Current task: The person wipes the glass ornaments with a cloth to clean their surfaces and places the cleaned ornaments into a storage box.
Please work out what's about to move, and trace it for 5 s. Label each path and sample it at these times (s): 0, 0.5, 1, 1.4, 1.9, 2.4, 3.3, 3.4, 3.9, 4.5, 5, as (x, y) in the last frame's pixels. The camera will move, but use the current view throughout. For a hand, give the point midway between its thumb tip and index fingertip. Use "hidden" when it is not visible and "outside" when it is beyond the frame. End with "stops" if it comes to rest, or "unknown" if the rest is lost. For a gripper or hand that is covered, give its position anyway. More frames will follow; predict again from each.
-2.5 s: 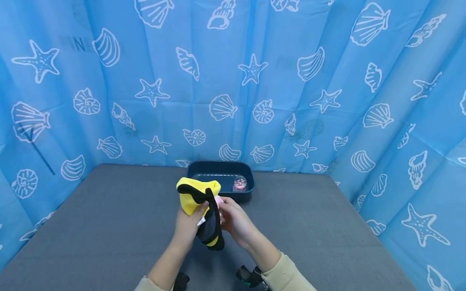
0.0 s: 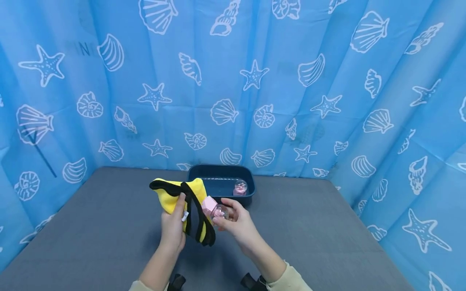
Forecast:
yellow cloth with black trim: (187, 205) (200, 209) (190, 207) (187, 205) (193, 207) (190, 205) (194, 206) (193, 205) (185, 203) (194, 204) (189, 203)
left hand: (189, 194) (205, 199) (190, 196) (187, 194) (199, 196) (189, 196) (199, 198) (198, 197) (184, 193) (201, 196) (192, 195)

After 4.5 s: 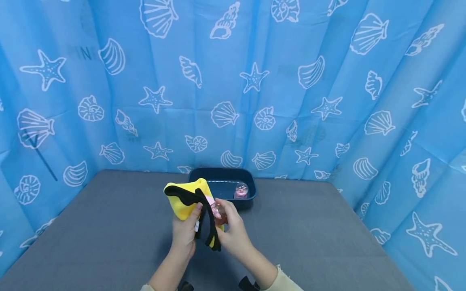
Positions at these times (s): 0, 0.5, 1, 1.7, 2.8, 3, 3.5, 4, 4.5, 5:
yellow cloth with black trim: (194, 207) (189, 206) (191, 209) (201, 213) (195, 214) (197, 211) (195, 214) (196, 214) (197, 211) (199, 215)
glass globe with pink base: (215, 209) (214, 212) (219, 209) (225, 212) (225, 210) (225, 210) (224, 209) stops
left hand: (201, 200) (192, 198) (193, 198) (209, 204) (203, 205) (204, 202) (203, 205) (204, 205) (201, 201) (202, 207)
right hand: (215, 211) (217, 213) (228, 203) (231, 207) (233, 204) (231, 205) (231, 202) (229, 199) (227, 202) (228, 199)

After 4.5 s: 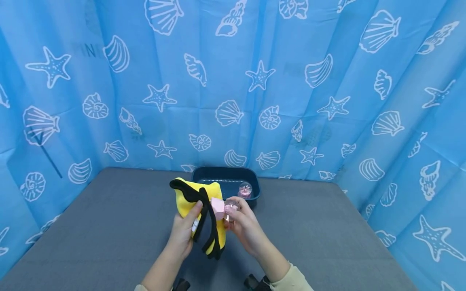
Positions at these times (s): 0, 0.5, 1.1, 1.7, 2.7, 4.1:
yellow cloth with black trim: (202, 211) (203, 215) (204, 217) (199, 215) (191, 217) (179, 218)
glass globe with pink base: (224, 209) (225, 209) (225, 205) (222, 208) (233, 190) (229, 186)
left hand: (205, 201) (206, 207) (205, 203) (204, 205) (191, 202) (177, 202)
right hand: (232, 203) (233, 199) (232, 199) (229, 198) (243, 184) (234, 182)

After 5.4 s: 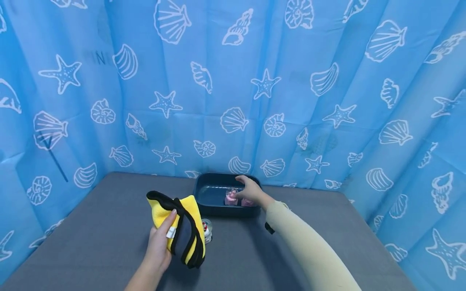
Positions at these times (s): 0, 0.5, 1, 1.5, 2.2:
yellow cloth with black trim: (181, 226) (177, 225) (172, 222) (168, 220) (165, 216)
left hand: (180, 208) (176, 207) (169, 204) (165, 204) (160, 201)
right hand: (239, 186) (252, 178) (255, 187) (247, 198) (226, 214)

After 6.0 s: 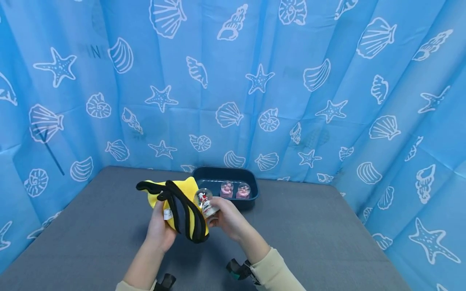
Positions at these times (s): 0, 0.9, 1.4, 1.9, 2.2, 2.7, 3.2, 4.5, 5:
yellow cloth with black trim: (178, 207) (186, 210) (181, 211) (187, 213) (192, 213) (189, 213) (194, 218) (190, 211) (192, 211)
glass globe with white base and red figurine: (207, 203) (205, 212) (200, 210) (205, 203) (208, 209) (207, 212) (209, 214) (209, 208) (206, 207)
left hand: (173, 191) (189, 195) (181, 193) (186, 196) (199, 200) (188, 199) (201, 205) (197, 201) unknown
right hand: (210, 202) (200, 209) (201, 207) (211, 202) (208, 209) (209, 212) (210, 215) (212, 206) (214, 205)

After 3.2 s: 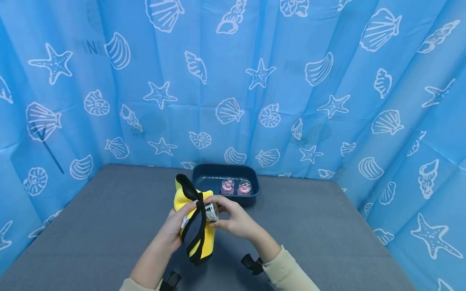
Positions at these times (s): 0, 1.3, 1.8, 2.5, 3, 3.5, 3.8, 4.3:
yellow cloth with black trim: (194, 217) (191, 210) (193, 209) (196, 209) (191, 210) (186, 210) (186, 208) (196, 214)
glass globe with white base and red figurine: (210, 213) (210, 206) (207, 205) (214, 204) (210, 209) (206, 210) (210, 206) (212, 208)
right hand: (211, 214) (213, 204) (215, 204) (216, 205) (211, 210) (213, 209) stops

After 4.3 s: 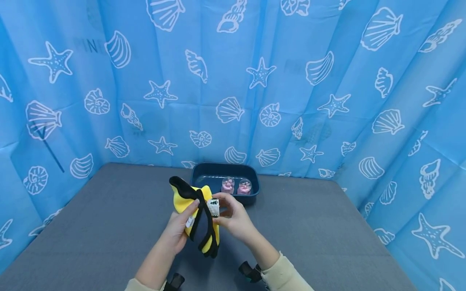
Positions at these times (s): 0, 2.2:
left hand: (202, 201) (191, 196)

